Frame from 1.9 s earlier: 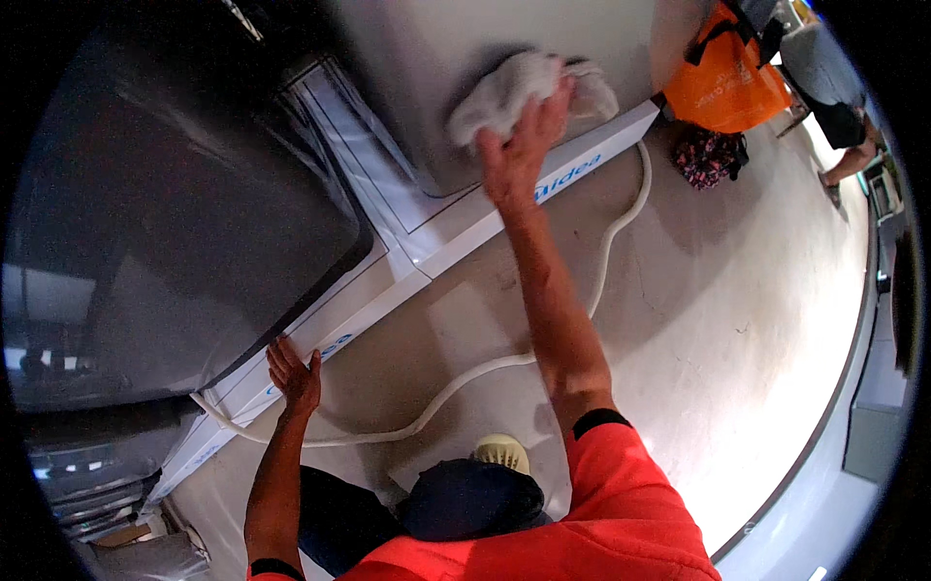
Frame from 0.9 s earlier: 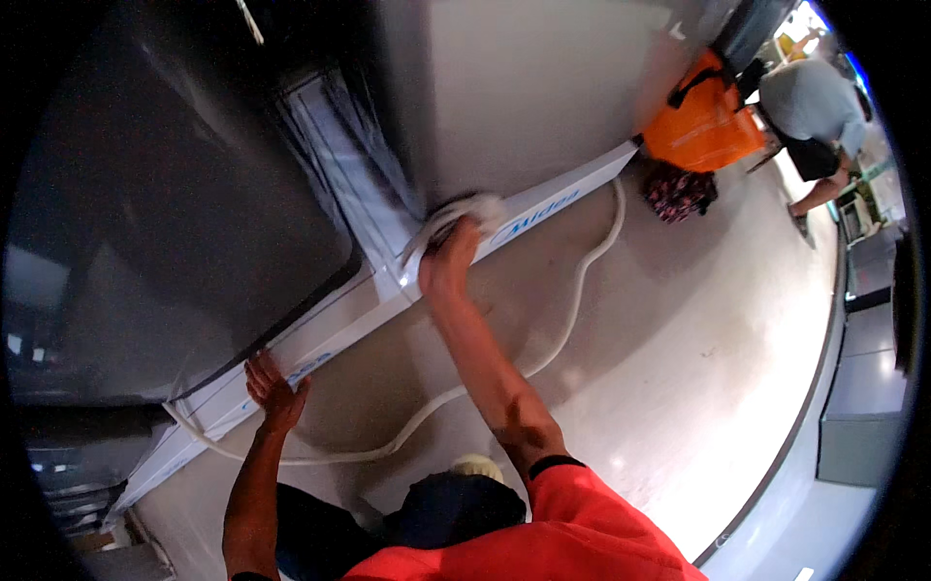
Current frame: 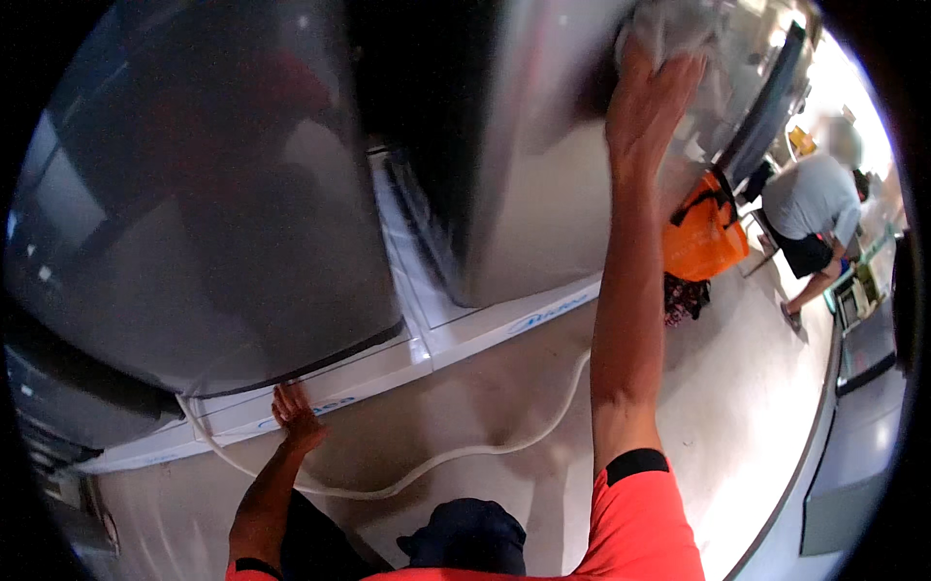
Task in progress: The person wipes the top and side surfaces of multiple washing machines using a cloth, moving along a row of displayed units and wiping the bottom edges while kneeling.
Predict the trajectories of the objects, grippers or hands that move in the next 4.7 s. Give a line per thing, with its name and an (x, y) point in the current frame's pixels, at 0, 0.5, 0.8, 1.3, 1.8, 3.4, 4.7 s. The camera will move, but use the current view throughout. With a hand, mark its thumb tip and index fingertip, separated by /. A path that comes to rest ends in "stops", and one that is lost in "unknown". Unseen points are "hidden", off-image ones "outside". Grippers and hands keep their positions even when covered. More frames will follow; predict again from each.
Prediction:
light grey cleaning cloth: (669, 29) outside (492, 92) outside (617, 3) hidden (69, 354)
left hand: (330, 430)/(292, 382) (335, 426)/(299, 382) (337, 424)/(300, 379) (336, 423)/(298, 378) (337, 425)/(297, 379) (370, 443)/(331, 390) (80, 369)/(70, 359)
right hand: (612, 43)/(662, 18) outside (483, 135)/(465, 96) outside (573, 20)/outside outside (306, 411)/(298, 405)

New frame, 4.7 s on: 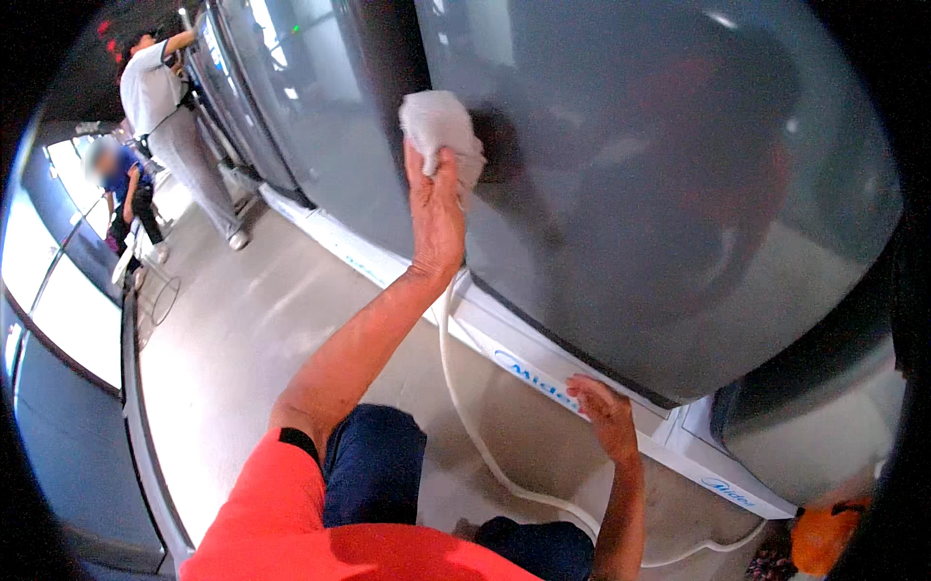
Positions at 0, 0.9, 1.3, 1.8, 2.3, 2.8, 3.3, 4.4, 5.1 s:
light grey cleaning cloth: (442, 134) (551, 70) (494, 278) (533, 300) (578, 326) (665, 391) (427, 222) (410, 274) (396, 218)
left hand: (453, 158)/(428, 136) (536, 127)/(507, 66) (491, 296)/(506, 283) (518, 162)/(496, 118) (559, 347)/(584, 340) (630, 377)/(653, 377) (418, 226)/(439, 209) (396, 282)/(411, 275) (393, 238)/(396, 217)
right hand: (580, 394)/(574, 382) (465, 388)/(468, 383) (485, 393)/(491, 388) (437, 386)/(443, 379) (441, 435)/(447, 424) (451, 437)/(455, 426) (441, 457)/(438, 448) (460, 402)/(464, 394) (381, 305)/(388, 301)

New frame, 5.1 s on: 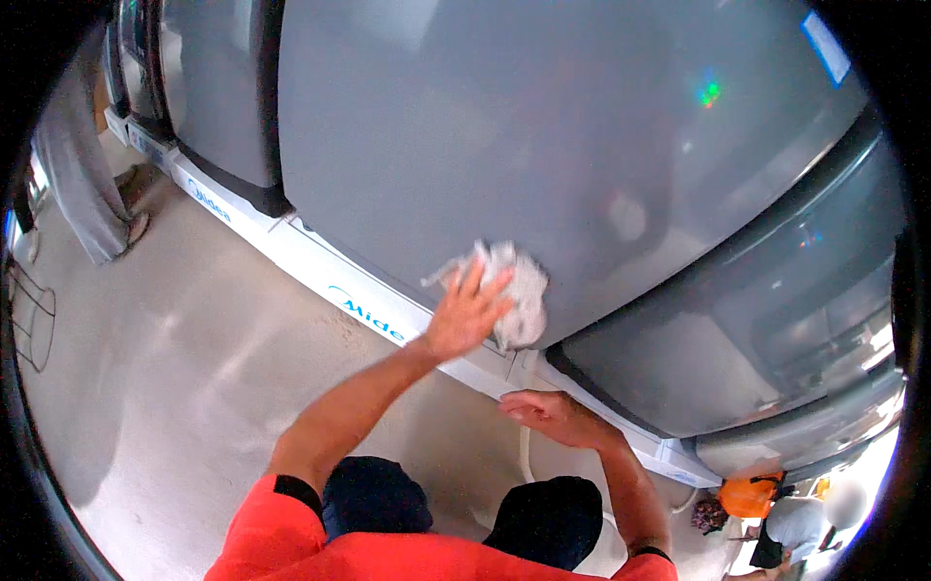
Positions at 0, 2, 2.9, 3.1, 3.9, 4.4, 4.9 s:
light grey cleaning cloth: (503, 290) outside (336, 84) (323, 100) (518, 36) (459, 297) (523, 380)
left hand: (491, 314)/(512, 293) (427, 135)/(370, 110) (532, 87)/(417, 13) (522, 19)/outside (725, 143)/(679, 79) (699, 287)/(685, 273) (605, 295)/(591, 304)
right hand: (518, 419)/(506, 405) outside unknown

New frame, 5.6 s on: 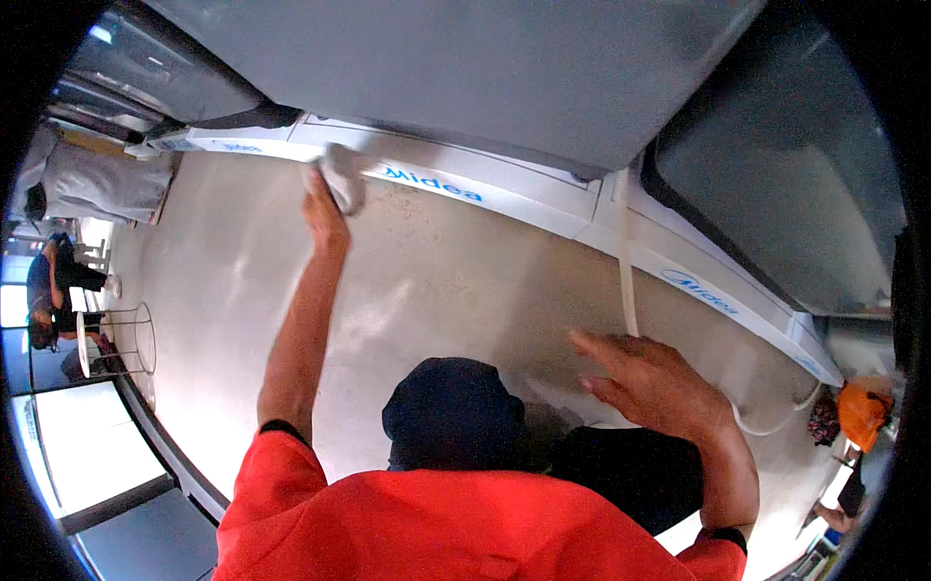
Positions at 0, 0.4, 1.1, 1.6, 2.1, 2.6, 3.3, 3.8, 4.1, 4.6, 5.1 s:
light grey cleaning cloth: (342, 177) (328, 138) (406, 150) (487, 170) (423, 163) (388, 154) (391, 157) (296, 148) (410, 164) (567, 198) (688, 315)
left hand: (316, 173)/(332, 165) (351, 134)/(342, 126) (428, 144)/(417, 125) (511, 188)/(492, 158) (406, 159)/(403, 140) (383, 158)/(376, 138) (363, 160)/(397, 153) (289, 117)/(302, 110) (396, 171)/(423, 151) (591, 222)/(605, 190) (655, 353)/(691, 310)
right hand: (589, 389)/(578, 337) (575, 381)/(560, 344) (562, 373)/(566, 358) (587, 376)/(575, 356) (603, 371)/(586, 325) (584, 345)/(569, 307) (573, 383)/(562, 339) (553, 408)/(551, 366) (548, 399)/(550, 363) (651, 340)/(674, 253) (723, 305)/(703, 280)

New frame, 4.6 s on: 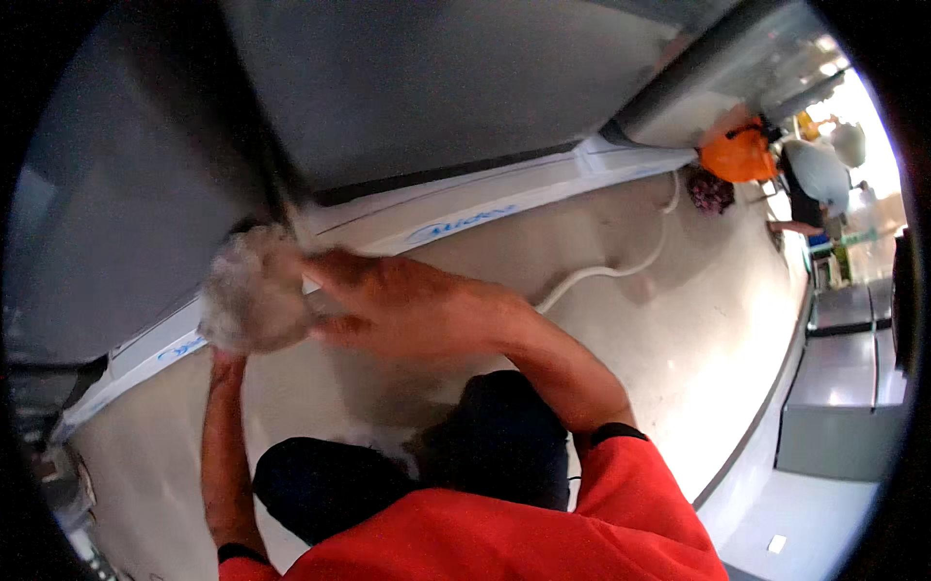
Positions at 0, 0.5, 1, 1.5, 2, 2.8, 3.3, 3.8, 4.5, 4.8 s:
light grey cleaning cloth: (256, 288) (417, 273) (374, 210) (575, 168) (478, 225) (602, 159) (601, 157) (535, 181) (333, 276) (210, 371)
left hand: (286, 285)/(278, 254) (378, 344)/(379, 285) (375, 376)/(361, 348) (383, 376)/(371, 352) (372, 324)/(367, 304) (384, 285)/(367, 223) (396, 273)/(359, 219) (388, 280)/(365, 217) (323, 254)/(302, 235) (178, 360)/(182, 347)
right hand: (327, 356)/(303, 274) (439, 236)/(410, 234) (354, 245)/(344, 227) (547, 181)/(543, 166) (507, 227)/(493, 216) (576, 152)/(589, 143) (584, 160)/(591, 149) (507, 197)/(510, 183) (348, 253)/(308, 265) (342, 301)/(330, 308)

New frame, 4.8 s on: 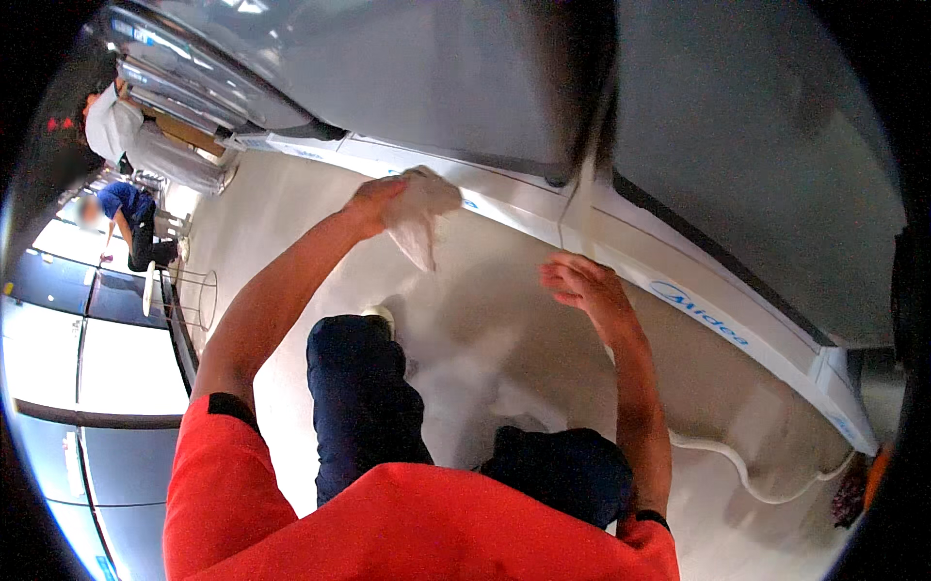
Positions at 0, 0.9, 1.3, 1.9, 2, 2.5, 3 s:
light grey cleaning cloth: (419, 211) (416, 159) (408, 154) (398, 158) (381, 156) (377, 156) (368, 185)
left hand: (403, 181)/(415, 177) (419, 186)/(418, 158) (410, 181)/(407, 159) (389, 176)/(394, 164) (376, 171)/(382, 162) (370, 179)/(372, 165) (338, 161)/(364, 176)
right hand: (561, 263)/(548, 260) (433, 209)/(447, 208) (419, 205)/(436, 205) (410, 183)/(425, 184) (412, 183)/(426, 184) (414, 196)/(427, 197) (368, 186)/(374, 187)

